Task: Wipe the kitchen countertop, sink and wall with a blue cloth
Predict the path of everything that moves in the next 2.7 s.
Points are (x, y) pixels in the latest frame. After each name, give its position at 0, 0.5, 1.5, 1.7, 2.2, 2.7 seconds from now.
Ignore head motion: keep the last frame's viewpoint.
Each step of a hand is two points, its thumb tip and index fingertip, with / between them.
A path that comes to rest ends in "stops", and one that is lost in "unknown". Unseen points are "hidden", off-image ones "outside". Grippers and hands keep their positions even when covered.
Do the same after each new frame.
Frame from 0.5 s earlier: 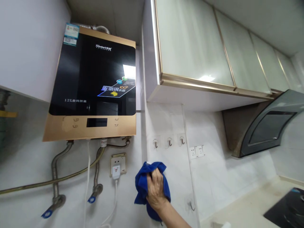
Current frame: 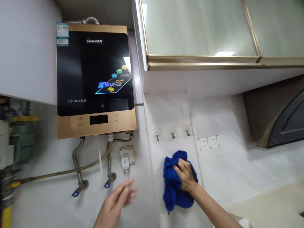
blue cloth: (179, 181) (181, 187) (181, 190) stops
left hand: (130, 190)/(134, 183) (149, 131)/(147, 130) (152, 128)/(150, 133) stops
right hand: (173, 176)/(169, 165) (176, 185)/(170, 175) (175, 191)/(170, 182) (176, 192)/(170, 182) (177, 191)/(171, 182) (175, 194)/(170, 183)

